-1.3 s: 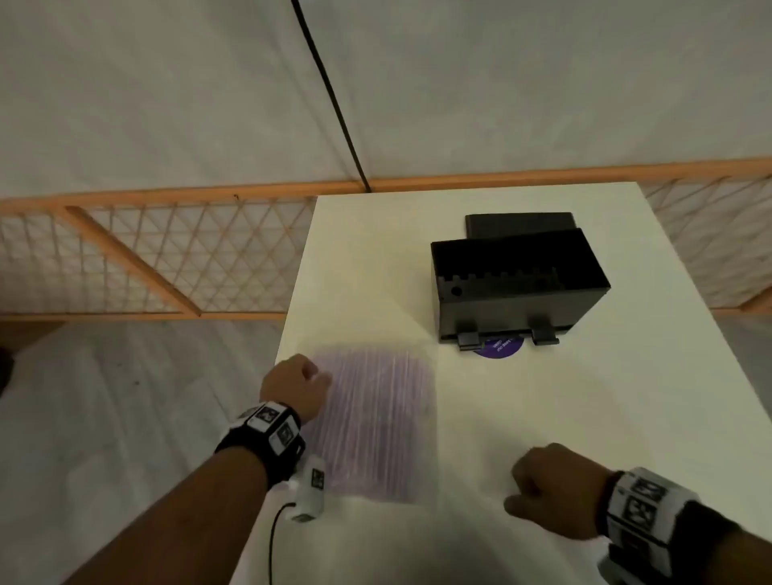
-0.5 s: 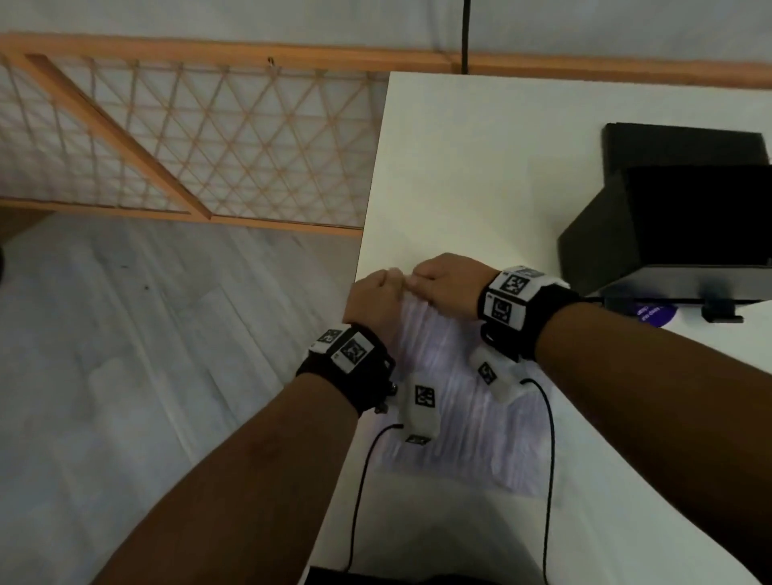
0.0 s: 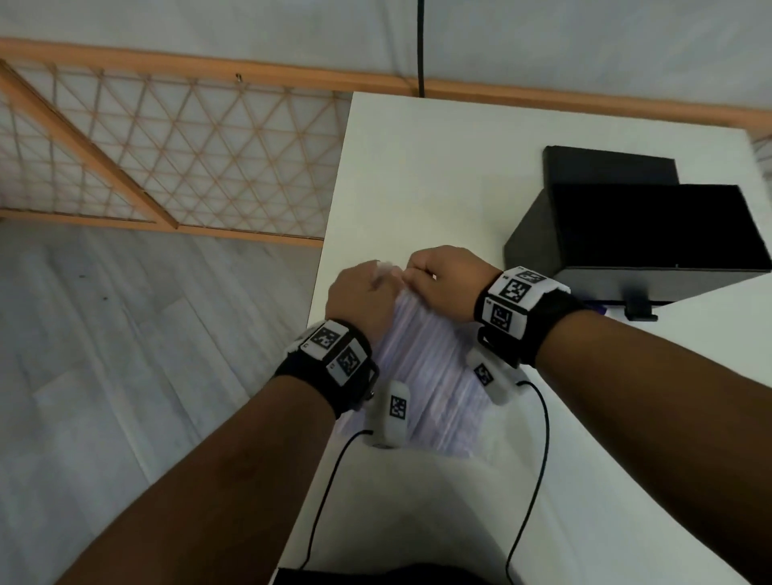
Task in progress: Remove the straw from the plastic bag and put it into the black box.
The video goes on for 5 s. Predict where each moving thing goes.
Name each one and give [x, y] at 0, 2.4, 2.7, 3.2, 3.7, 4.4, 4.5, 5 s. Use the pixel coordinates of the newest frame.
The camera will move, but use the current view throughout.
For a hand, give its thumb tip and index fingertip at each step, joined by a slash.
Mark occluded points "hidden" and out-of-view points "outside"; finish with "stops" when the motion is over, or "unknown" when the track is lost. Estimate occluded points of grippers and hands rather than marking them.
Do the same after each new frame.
clear plastic bag: [425, 374] [485, 213] [561, 134] [655, 100] [626, 155] [626, 178] stops
bunch of pink and blue straws: [425, 376] [552, 254] [754, 163] outside [701, 160] [704, 189] [703, 193] [733, 193]
left hand: [395, 266]/[391, 295] [472, 198]/[500, 216] [643, 125]/[609, 130] [725, 167]/[630, 144] [645, 245]/[601, 190] [636, 247]/[612, 203] [633, 244]/[620, 192] [629, 179]/[599, 153]
right hand: [407, 269]/[419, 290] [525, 183]/[574, 205] [683, 124]/[632, 116] [666, 214]/[697, 73] [633, 240]/[677, 135] [621, 263]/[671, 160] [620, 261]/[668, 160] [654, 225]/[697, 147]

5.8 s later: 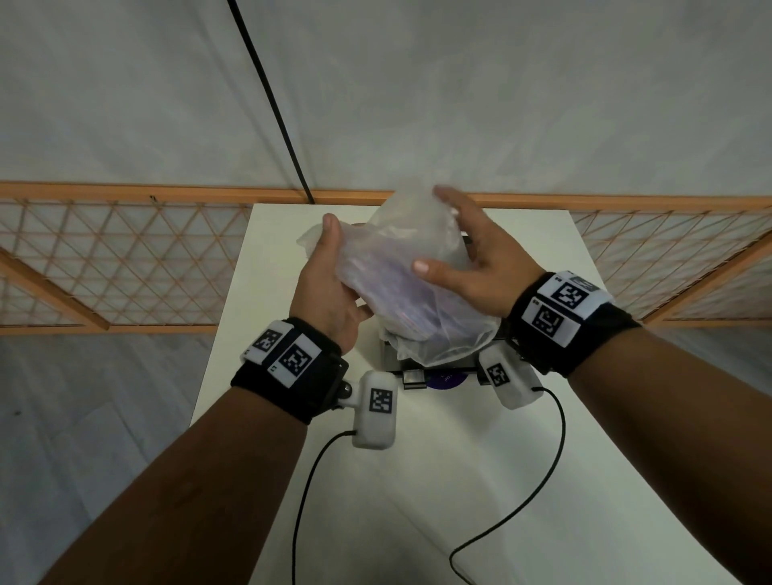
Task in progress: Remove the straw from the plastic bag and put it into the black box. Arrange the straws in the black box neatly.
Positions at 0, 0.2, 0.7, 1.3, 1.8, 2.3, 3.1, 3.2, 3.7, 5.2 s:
clear plastic bag: [408, 275] [406, 277] [404, 252] [390, 178] [379, 139] [338, 181] [410, 259] [401, 285] [323, 339] [288, 382]
bunch of pink and blue straws: [408, 296] [410, 296] [416, 309] [416, 309] [416, 309] [416, 309] [416, 309] [416, 309] [416, 309] [412, 338]
open black box: [449, 362] [449, 362] [449, 362] [449, 362] [449, 362] [449, 362] [449, 362] [449, 362] [470, 323] [465, 359]
left hand: [331, 217]/[372, 238] [332, 216]/[362, 233] [329, 217]/[366, 228] [311, 219]/[352, 225] [419, 221]/[363, 174] [368, 222]/[356, 198] [411, 287]/[399, 226] [406, 308]/[398, 229] [319, 335]/[312, 327] [403, 367]/[387, 388]
right hand: [414, 264]/[426, 212] [427, 242]/[435, 242] [438, 193]/[453, 195] [473, 102]/[483, 105] [480, 70]/[486, 77] [411, 195]/[456, 68] [419, 258]/[419, 250] [414, 275]/[415, 292] [481, 364]/[475, 344] [450, 372]/[459, 360]

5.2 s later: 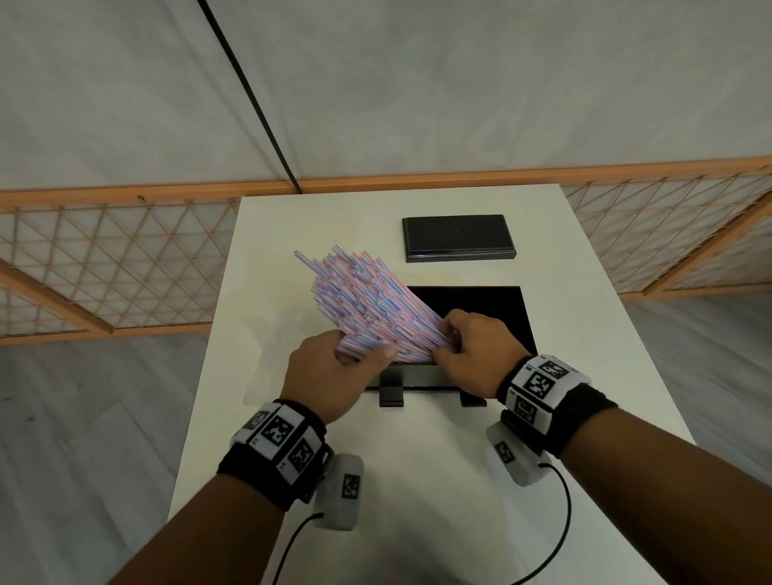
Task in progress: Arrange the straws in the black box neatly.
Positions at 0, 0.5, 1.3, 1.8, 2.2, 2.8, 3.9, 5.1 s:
bunch of pink and blue straws: [376, 309] [376, 310] [385, 294] [374, 299] [367, 305] [360, 304] [361, 302] [377, 307]
left hand: [389, 345]/[373, 366] [385, 324]/[387, 355] [402, 328]/[408, 371] [404, 342]/[406, 371] [401, 333]/[401, 358] [381, 322]/[372, 363] [374, 316]/[379, 353] [394, 317]/[391, 371]
right hand: [437, 348]/[446, 337] [423, 353]/[447, 366] [431, 355]/[467, 367] [436, 341]/[466, 343] [441, 345]/[440, 324] [440, 333]/[465, 320] [431, 313]/[433, 294] [430, 350]/[450, 353]

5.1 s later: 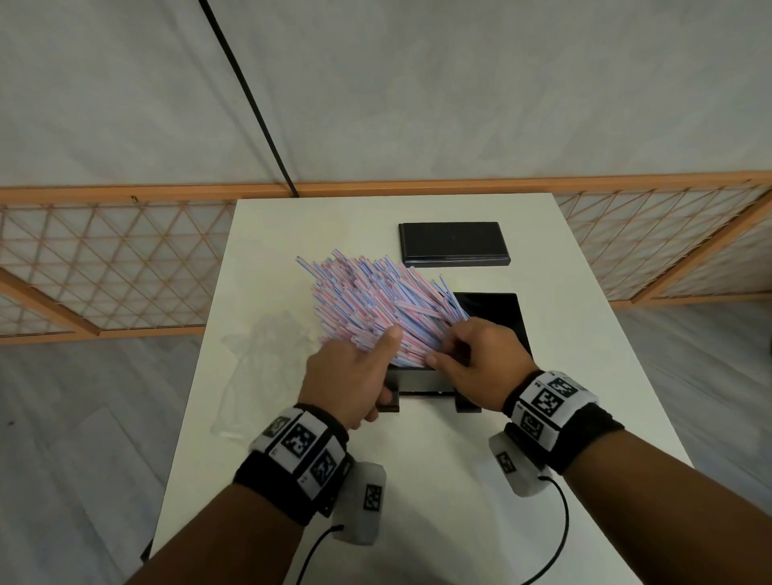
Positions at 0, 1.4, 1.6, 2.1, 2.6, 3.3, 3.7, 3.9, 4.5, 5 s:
left hand: [393, 321]/[389, 376] [364, 306]/[365, 358] [344, 305]/[333, 349] [336, 301]/[345, 306] [341, 302]/[352, 315] [340, 304]/[341, 310] [378, 319]/[359, 320] [376, 325]/[350, 333] [394, 322]/[372, 365] [386, 317]/[389, 348]
right hand: [428, 355]/[447, 358] [430, 354]/[462, 375] [427, 360]/[437, 377] [402, 359]/[434, 382] [393, 353]/[423, 358] [377, 363]/[402, 355] [373, 365]/[395, 353] [392, 375]/[411, 359] [445, 354]/[465, 324] [430, 330]/[426, 308]

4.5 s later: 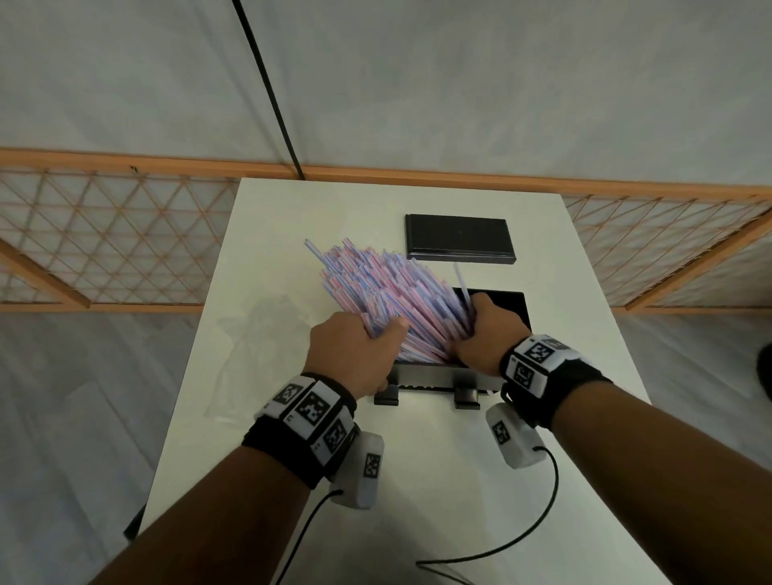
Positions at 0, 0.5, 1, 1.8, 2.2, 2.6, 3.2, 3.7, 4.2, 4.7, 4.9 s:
left hand: [403, 314]/[378, 356] [394, 308]/[394, 340] [369, 307]/[327, 322] [383, 299]/[399, 337] [349, 287]/[320, 311] [365, 301]/[364, 345] [377, 294]/[399, 327] [345, 283]/[313, 285] [354, 291]/[355, 349] [342, 298]/[360, 332] [357, 295]/[367, 338]
right hand: [449, 349]/[470, 320] [436, 324]/[433, 302] [452, 350]/[475, 339] [452, 324]/[450, 323] [449, 347]/[473, 363] [426, 354]/[451, 369] [419, 348]/[430, 342] [441, 354]/[469, 363] [416, 344]/[435, 368] [406, 357]/[426, 369] [407, 358]/[412, 354]

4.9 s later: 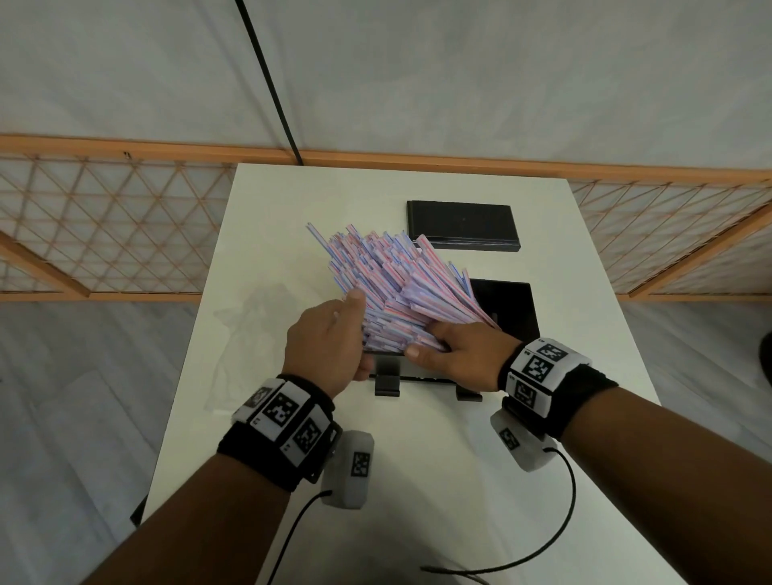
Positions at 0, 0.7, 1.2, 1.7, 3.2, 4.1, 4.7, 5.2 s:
left hand: [357, 285]/[368, 330] [353, 288]/[354, 312] [351, 289]/[350, 307] [351, 278]/[346, 278] [369, 288]/[355, 299] [387, 308]/[379, 324] [364, 294]/[345, 314] [381, 296]/[354, 310]
right hand: [409, 350]/[414, 345] [439, 354]/[464, 355] [407, 358]/[442, 367] [392, 353]/[408, 349] [410, 366]/[435, 336] [435, 352]/[458, 376] [437, 342]/[463, 366] [407, 366]/[443, 370]

